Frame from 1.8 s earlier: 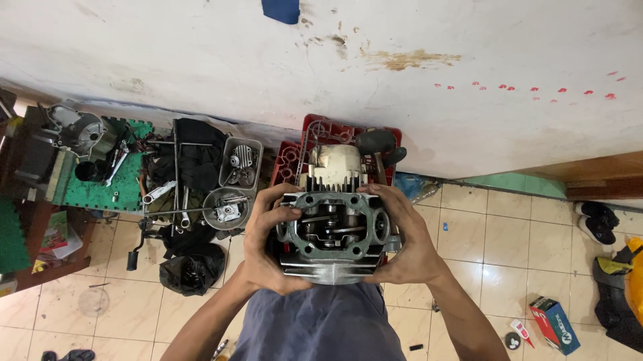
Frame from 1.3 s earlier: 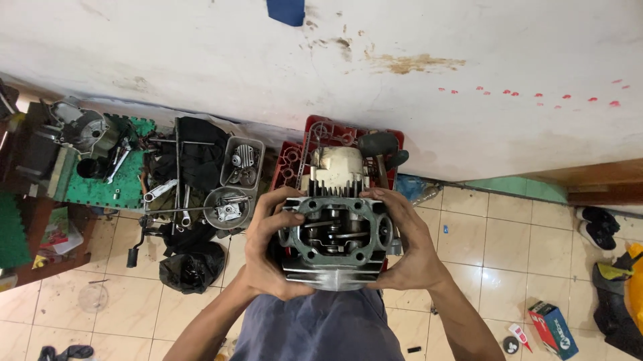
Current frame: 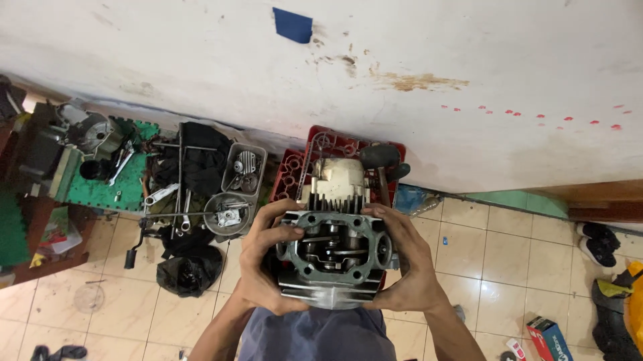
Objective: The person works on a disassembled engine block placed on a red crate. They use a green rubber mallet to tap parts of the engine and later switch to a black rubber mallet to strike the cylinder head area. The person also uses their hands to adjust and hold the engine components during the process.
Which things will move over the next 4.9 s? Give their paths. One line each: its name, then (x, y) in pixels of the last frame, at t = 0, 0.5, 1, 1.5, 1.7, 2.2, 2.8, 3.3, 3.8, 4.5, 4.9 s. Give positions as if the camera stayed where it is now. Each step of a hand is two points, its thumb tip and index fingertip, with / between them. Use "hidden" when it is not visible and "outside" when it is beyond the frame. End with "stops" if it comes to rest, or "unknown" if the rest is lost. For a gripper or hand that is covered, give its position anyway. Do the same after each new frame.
left hand: (313, 298)/(296, 228) (317, 297)/(296, 229) (314, 292)/(293, 228) (315, 303)/(297, 237) (312, 300)/(294, 237) (309, 302)/(290, 235) (309, 303)/(292, 239) (312, 305)/(291, 242) (313, 301)/(296, 240) (318, 301)/(295, 236) (311, 312)/(291, 233)
right hand: (354, 308)/(375, 210) (451, 221)/(420, 187) (432, 219)/(404, 182) (417, 212)/(394, 183) (427, 212)/(401, 179) (376, 289)/(389, 225) (378, 262)/(379, 215) (372, 251)/(367, 214) (376, 254)/(366, 224) (376, 271)/(372, 244) (389, 263)/(383, 241)

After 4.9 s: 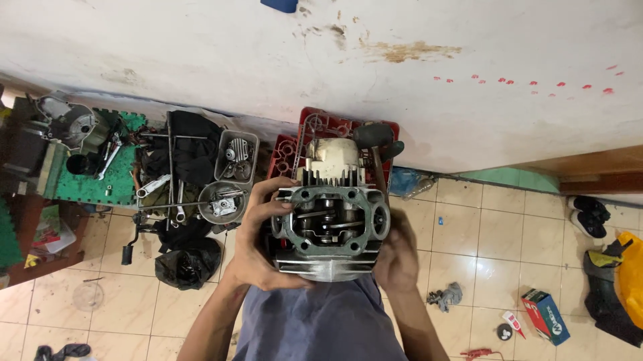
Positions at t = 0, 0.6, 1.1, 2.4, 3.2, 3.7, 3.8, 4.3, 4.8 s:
engine with finned cylinder head: (330, 225) (327, 220) (331, 231) stops
left hand: (312, 281)/(288, 203) (285, 208)/(295, 189) (303, 270)/(307, 251) (311, 277)/(312, 256) (301, 274)/(301, 241) (306, 268)/(306, 236) (308, 272)/(309, 244) (301, 264)/(303, 238) (302, 265)/(303, 240)
right hand: (387, 235)/(381, 215) (391, 173)/(363, 181) (370, 231)/(373, 192) (376, 256)/(375, 232) (371, 247)/(364, 240) (378, 239)/(374, 214) (372, 236)/(369, 213) (374, 242)/(372, 213) (374, 275)/(379, 223)

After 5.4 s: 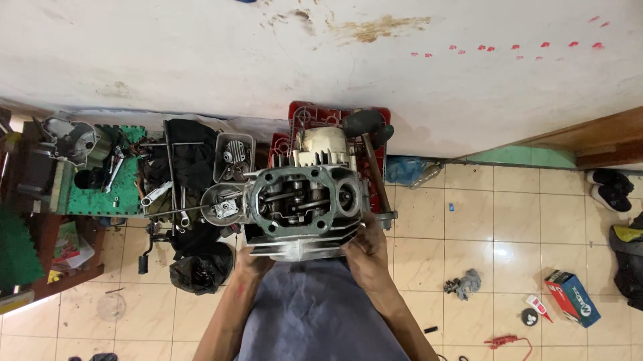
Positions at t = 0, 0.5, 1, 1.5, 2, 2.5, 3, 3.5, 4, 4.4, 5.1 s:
engine with finned cylinder head: (303, 208) (307, 208) (302, 219) (311, 174) stops
long steel bolt: hidden hidden hidden hidden (246, 257) (226, 217) (237, 207) (230, 189) stops
left hand: (270, 238)/(276, 215) (281, 230)/(270, 212) (279, 244)/(282, 226) (281, 261)/(282, 254) (205, 266)/(210, 257) (198, 221)/(200, 216) (206, 205)/(210, 201) (200, 238)/(207, 236) (212, 252)/(219, 250) (214, 257)/(221, 256) (227, 267)/(234, 266)
right hand: (344, 244)/(351, 215) (345, 242)/(356, 211) (347, 256)/(340, 205) (333, 259)/(348, 224) (262, 278)/(262, 264) (225, 209)/(229, 206) (235, 201)/(235, 200) (239, 202)/(239, 200) (236, 206)/(242, 200) (226, 210)/(227, 192) (220, 206)/(224, 202)

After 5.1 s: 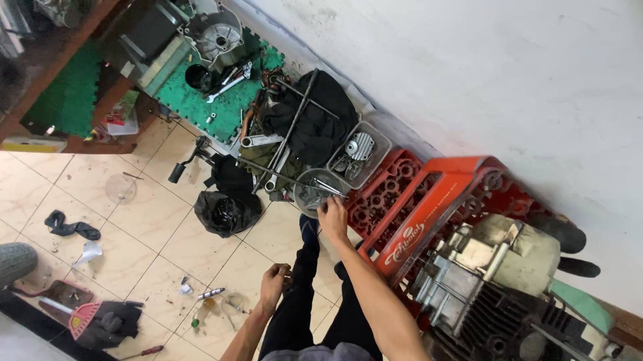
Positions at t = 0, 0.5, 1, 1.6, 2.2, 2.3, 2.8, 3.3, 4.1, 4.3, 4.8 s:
engine with finned cylinder head: (522, 321) (522, 321) (522, 321) (522, 321) (522, 321) (522, 321) (522, 321) (497, 354) (476, 328) (481, 332) (488, 337)
small square finned metal cover: (325, 204) (314, 202) (334, 197) (359, 169) hidden hidden hidden hidden hidden hidden hidden
left hand: (285, 265)/(290, 266) (285, 267)/(290, 270) (310, 222)/(312, 222) (298, 236)/(303, 233) (353, 238)/(354, 231) (385, 263)/(389, 251) outside/(530, 346) outside/(505, 332) outside/(502, 350) outside/(496, 343) outside/(513, 359)
right hand: (318, 206)/(324, 203) (324, 207)/(324, 196) (339, 204)/(344, 198) (356, 177)/(366, 170) (359, 319)/(356, 312) (395, 355)/(392, 346) outside outside outside outside outside

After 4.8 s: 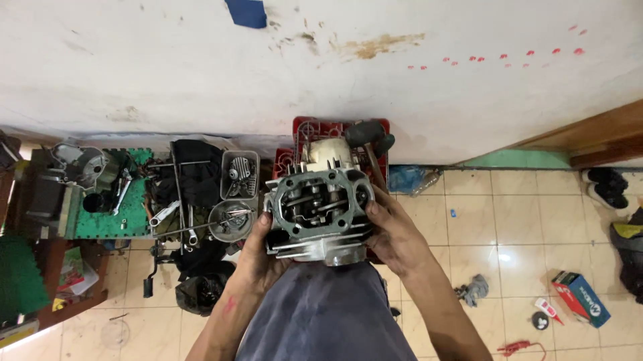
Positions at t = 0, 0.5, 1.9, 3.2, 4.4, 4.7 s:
engine with finned cylinder head: (318, 210) (324, 208) (317, 227) (317, 231) (313, 223) (311, 212)
left hand: (266, 217)/(293, 204) (273, 210)/(294, 199) (275, 223)/(272, 206) (283, 269)/(275, 221) (232, 200)/(267, 177) (234, 207)/(258, 163)
right hand: (374, 204)/(357, 182) (383, 203)/(360, 184) (357, 212)/(357, 177) (354, 243)/(366, 193) (401, 174)/(375, 155) (415, 163)/(384, 134)

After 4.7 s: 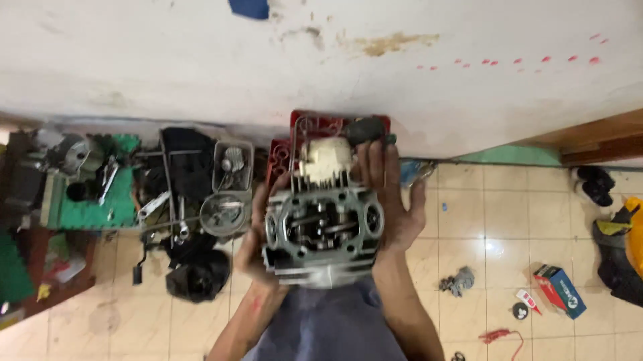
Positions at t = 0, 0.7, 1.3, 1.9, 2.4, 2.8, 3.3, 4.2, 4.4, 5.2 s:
rubber mallet with wooden handle: (366, 131) (366, 131) (366, 131) (366, 131) (374, 148) (470, 177) (459, 224) (468, 244) (454, 240) (498, 235)
left hand: (241, 228)/(265, 176) (266, 233)/(275, 198) (260, 227)/(269, 195) (262, 236)/(271, 205) (261, 238)/(274, 204) (265, 234)/(276, 199) (258, 234)/(268, 205) (273, 232)/(294, 202) (263, 232)/(274, 196) (272, 228)/(285, 195)
right hand: (432, 180)/(399, 146) (429, 180)/(402, 136) (432, 172)/(400, 148) (380, 158)/(384, 151) (375, 173)/(384, 162) (419, 206)/(420, 176) (408, 261)/(411, 227) (420, 262)/(433, 234) (408, 273)/(403, 234) (446, 259)/(463, 231)

